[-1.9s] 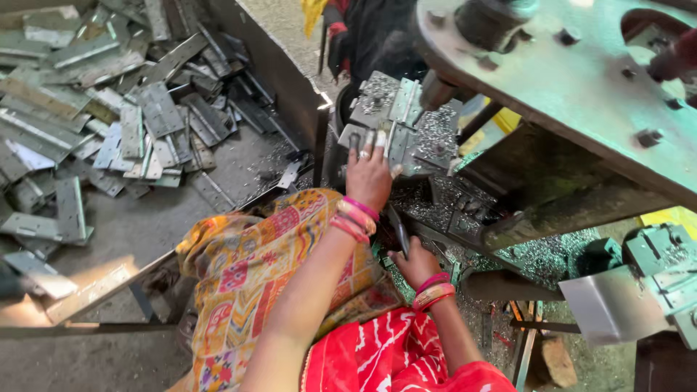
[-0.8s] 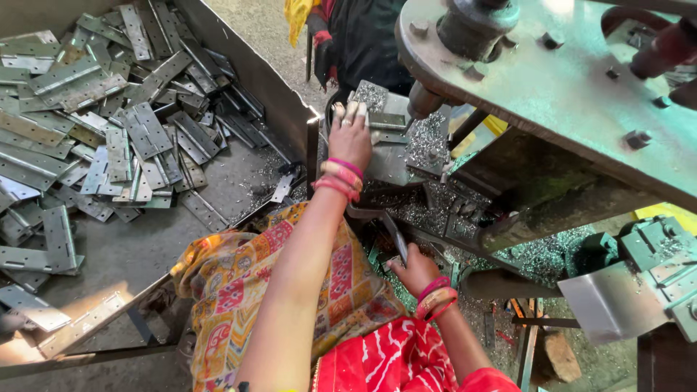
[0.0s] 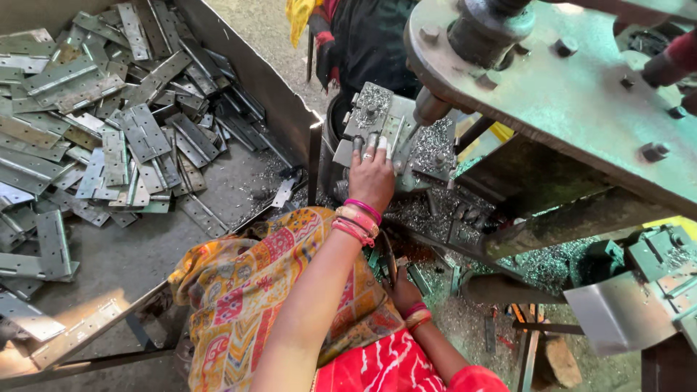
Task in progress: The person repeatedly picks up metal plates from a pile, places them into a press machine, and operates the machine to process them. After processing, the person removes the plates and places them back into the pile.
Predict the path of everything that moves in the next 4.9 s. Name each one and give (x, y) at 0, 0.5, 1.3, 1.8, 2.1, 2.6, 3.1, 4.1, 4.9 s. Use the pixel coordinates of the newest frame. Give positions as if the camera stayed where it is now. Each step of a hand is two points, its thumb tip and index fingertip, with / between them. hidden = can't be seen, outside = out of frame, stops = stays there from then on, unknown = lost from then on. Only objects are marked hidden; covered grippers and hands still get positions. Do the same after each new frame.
metal lever handle: (390, 259) (392, 250) (399, 249) (394, 256) (403, 242) (399, 237) (403, 244) (390, 262) (398, 255)
steel hinge plate: (399, 136) (396, 119) (401, 123) (398, 122) (395, 173) (382, 153) (395, 166) (396, 143) (400, 131)
left hand: (389, 171)/(386, 164) (391, 163)/(387, 159) (399, 160)/(392, 159) (392, 155)/(389, 155) (392, 211)/(390, 198) (406, 169)/(400, 165) (394, 190)/(384, 175) (390, 172)/(385, 163) (394, 166)/(388, 161)
right hand: (380, 278)/(396, 272) (385, 274)/(398, 268) (396, 276)/(413, 271) (391, 278)/(404, 271) (408, 251)/(424, 239) (407, 254)/(423, 239) (399, 260)/(416, 245) (382, 279)/(395, 272) (394, 280)/(410, 269)

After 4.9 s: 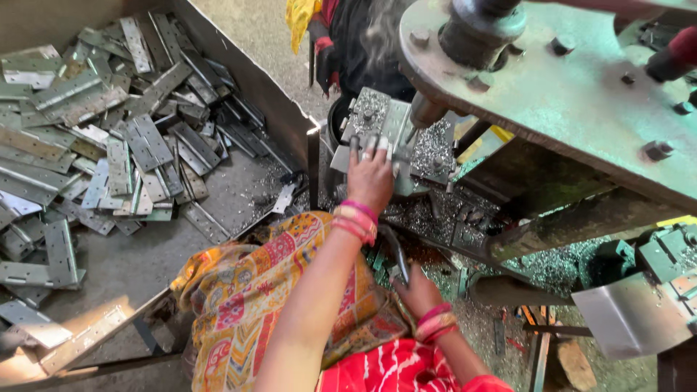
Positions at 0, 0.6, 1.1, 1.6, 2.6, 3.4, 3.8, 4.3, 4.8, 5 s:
metal lever handle: (397, 254) (395, 248) (405, 231) (419, 234) (406, 231) (397, 237) (397, 240) (388, 254) stops
steel hinge plate: (397, 128) (396, 113) (397, 111) (397, 111) (397, 111) (397, 111) (397, 111) (397, 111) hidden hidden
steel hinge plate: hidden hidden hidden hidden (146, 217) (346, 176) (391, 159) (392, 149) (394, 135) (396, 139)
left hand: (392, 165)/(385, 159) (401, 150)/(390, 143) (229, 200)/(210, 185) (177, 184)/(154, 184) (144, 220)/(143, 223) (344, 215)/(346, 200) (385, 187)/(381, 167) (383, 184)/(376, 169) (389, 166)/(384, 159) (386, 172)/(383, 167)
right hand: (394, 279)/(410, 268) (388, 271)/(402, 266) (403, 261)/(427, 251) (415, 265)/(436, 250) (402, 256)/(424, 250) (389, 259)/(411, 256) (390, 263)/(411, 259) (379, 279)/(394, 271) (385, 275)/(400, 268) (384, 273)/(400, 264)

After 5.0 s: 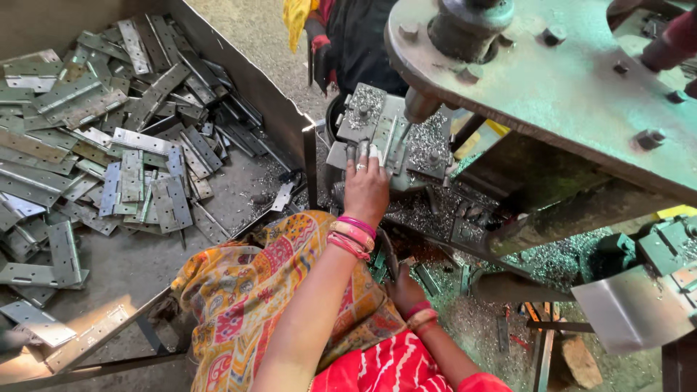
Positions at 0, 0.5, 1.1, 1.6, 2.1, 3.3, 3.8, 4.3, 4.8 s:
metal lever handle: (391, 256) (387, 257) (386, 255) (396, 240) (395, 244) (395, 240) (397, 242) (393, 253) (391, 247)
steel hinge plate: (390, 142) (392, 127) (392, 113) (387, 176) (363, 160) (391, 138) (390, 133) (391, 129) (387, 112)
left hand: (381, 175)/(378, 169) (387, 168)/(381, 162) (385, 147)/(381, 144) (382, 203)/(379, 190) (392, 170)/(392, 158) (385, 164)/(379, 157) (386, 174)/(379, 166) (385, 171)/(381, 162) (381, 168)/(377, 170)
right hand: (383, 276)/(399, 266) (381, 281)/(396, 273) (382, 276)/(397, 268) (389, 263)/(410, 262) (390, 265)/(407, 264) (394, 267)/(410, 265) (393, 271)/(411, 265) (389, 276)/(405, 270) (380, 277)/(395, 271)

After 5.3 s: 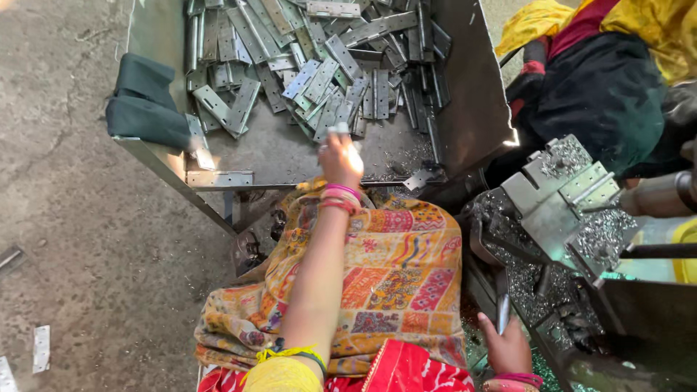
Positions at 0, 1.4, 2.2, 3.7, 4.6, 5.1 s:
metal lever handle: (501, 292) (497, 290) (490, 297) (485, 289) (466, 298) (457, 301)
steel hinge plate: (331, 117) (330, 147) (543, 220) (553, 207) (574, 193) (574, 192)
left hand: (355, 143)/(343, 127) (330, 157)/(323, 153) (550, 269)/(562, 237) (539, 233)/(535, 223) (547, 229)/(545, 222) (560, 212)/(553, 208)
right hand: (481, 315)/(500, 323) (479, 308)/(498, 319) (470, 309)/(486, 319) (462, 312)/(478, 321) (447, 306)/(460, 309) (440, 307)/(453, 312)

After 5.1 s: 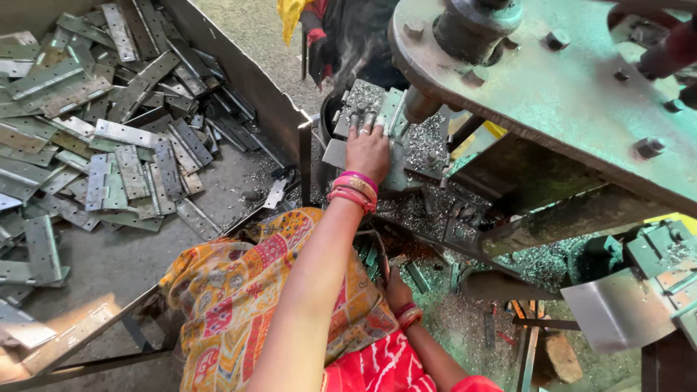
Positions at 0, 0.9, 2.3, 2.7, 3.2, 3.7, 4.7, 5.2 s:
metal lever handle: (383, 259) (393, 240) (392, 237) (382, 255) (385, 258) (391, 255) (393, 247) (393, 236)
steel hinge plate: (393, 112) (387, 167) (385, 153) (384, 151) (389, 138) (396, 120) (392, 123) (392, 99)
steel hinge plate: (168, 169) (168, 169) (168, 169) (168, 169) (168, 169) (168, 169) (168, 169) (149, 171)
left hand: (385, 141)/(382, 140) (391, 174)/(384, 165) (377, 176)/(374, 167) (386, 180)/(374, 173) (385, 172)/(375, 164) (390, 159)/(387, 156) (382, 160)/(380, 152) (384, 156)/(381, 154)
right hand: (374, 276)/(387, 270) (395, 259)/(407, 247) (389, 266)/(407, 260) (376, 274)/(388, 266) (374, 275)/(388, 270) (385, 271)/(398, 265) (388, 275)/(405, 270) (393, 285)/(409, 274)

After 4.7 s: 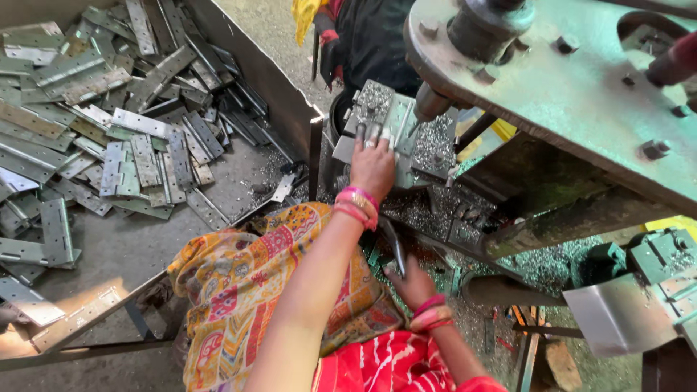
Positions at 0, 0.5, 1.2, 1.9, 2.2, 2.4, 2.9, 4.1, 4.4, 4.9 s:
metal lever handle: (395, 246) (396, 235) (411, 227) (405, 237) (399, 236) (396, 234) (394, 232) (396, 238) (382, 250) (382, 250)
steel hinge plate: (401, 123) (402, 100) (402, 107) (402, 107) (402, 107) (402, 107) (402, 107) hidden hidden hidden
steel hinge plate: (180, 158) (164, 158) (147, 157) (179, 165) (282, 124) (360, 143) (393, 151) (394, 125) (395, 116) (398, 108)
left hand: (390, 158)/(388, 150) (392, 153)/(389, 152) (184, 170)/(166, 162) (184, 185)/(180, 174) (280, 156)/(280, 147) (381, 185)/(380, 163) (390, 174)/(383, 163) (393, 161)/(387, 155) (391, 155)/(387, 147) (387, 140)/(385, 137)
right hand: (389, 273)/(407, 269) (393, 282)/(410, 273) (405, 259)/(426, 243) (400, 262)/(417, 253) (389, 258)/(409, 254) (388, 258)/(407, 253) (386, 258)/(407, 255) (390, 264)/(409, 256) (372, 267)/(386, 260) (371, 266)/(386, 261)

